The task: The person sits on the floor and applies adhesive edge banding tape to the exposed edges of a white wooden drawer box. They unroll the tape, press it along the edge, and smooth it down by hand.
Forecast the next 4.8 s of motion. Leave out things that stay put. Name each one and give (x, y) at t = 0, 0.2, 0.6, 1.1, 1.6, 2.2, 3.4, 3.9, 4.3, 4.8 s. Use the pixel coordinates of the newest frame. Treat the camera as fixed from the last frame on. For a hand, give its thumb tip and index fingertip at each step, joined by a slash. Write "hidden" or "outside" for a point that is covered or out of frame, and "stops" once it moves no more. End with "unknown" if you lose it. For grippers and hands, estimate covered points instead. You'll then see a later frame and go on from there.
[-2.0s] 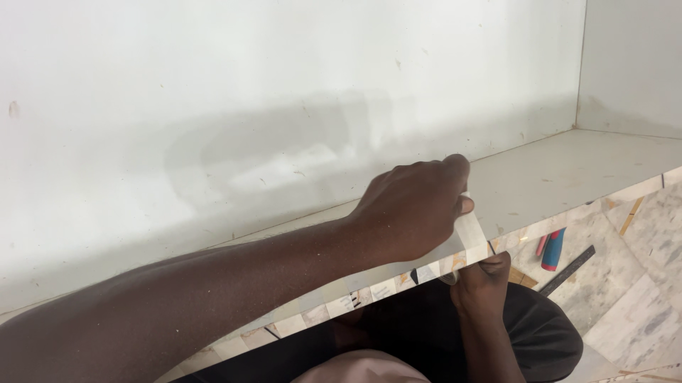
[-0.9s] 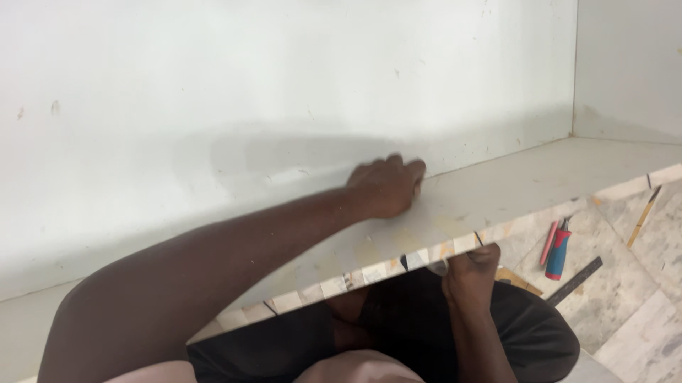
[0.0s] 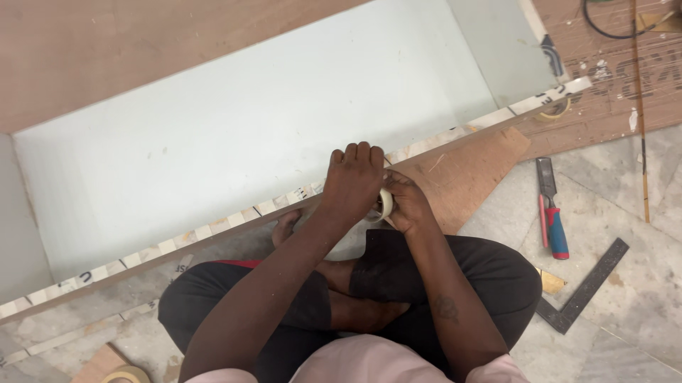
cream masking tape roll: (380, 205) (372, 212) (423, 224) (441, 256) (410, 258) (389, 248) (392, 255) (396, 248) (396, 247) (402, 233)
left hand: (378, 177)/(370, 164) (379, 169)/(370, 161) (369, 165)/(375, 158) (399, 215)/(396, 184) (331, 247)/(319, 249) (336, 217)/(317, 195) (395, 248)/(389, 235) (391, 231)/(390, 230) (362, 220)/(362, 218) (368, 245)/(360, 237)
right hand: (382, 171)/(372, 170) (374, 171)/(362, 174) (417, 202)/(424, 188) (432, 250)/(445, 219) (402, 255)/(411, 221) (379, 260)/(388, 227) (383, 267)/(393, 229) (394, 262)/(422, 218) (388, 266)/(412, 222) (396, 240)/(412, 215)

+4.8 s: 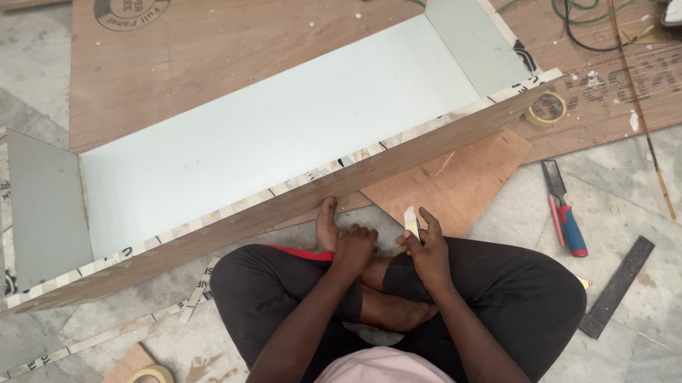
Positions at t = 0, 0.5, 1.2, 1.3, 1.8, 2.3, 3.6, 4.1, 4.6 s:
cream masking tape roll: (411, 226) (410, 227) (425, 241) (425, 239) (428, 236) (452, 191) (451, 152) hidden hidden
left hand: (381, 244)/(374, 238) (392, 246)/(367, 256) (356, 249)/(331, 239) (356, 251)/(332, 235) (378, 249)/(387, 246) (350, 229)/(348, 228) (409, 146)/(429, 134) (410, 144)/(430, 133) (413, 142)/(430, 131)
right hand: (406, 231)/(420, 210) (404, 237)/(415, 212) (418, 253)/(425, 225) (419, 251)/(430, 222) (418, 246)/(421, 222) (447, 204)/(453, 185) (444, 143)/(479, 137) (452, 133)/(472, 128) (447, 126)/(468, 125)

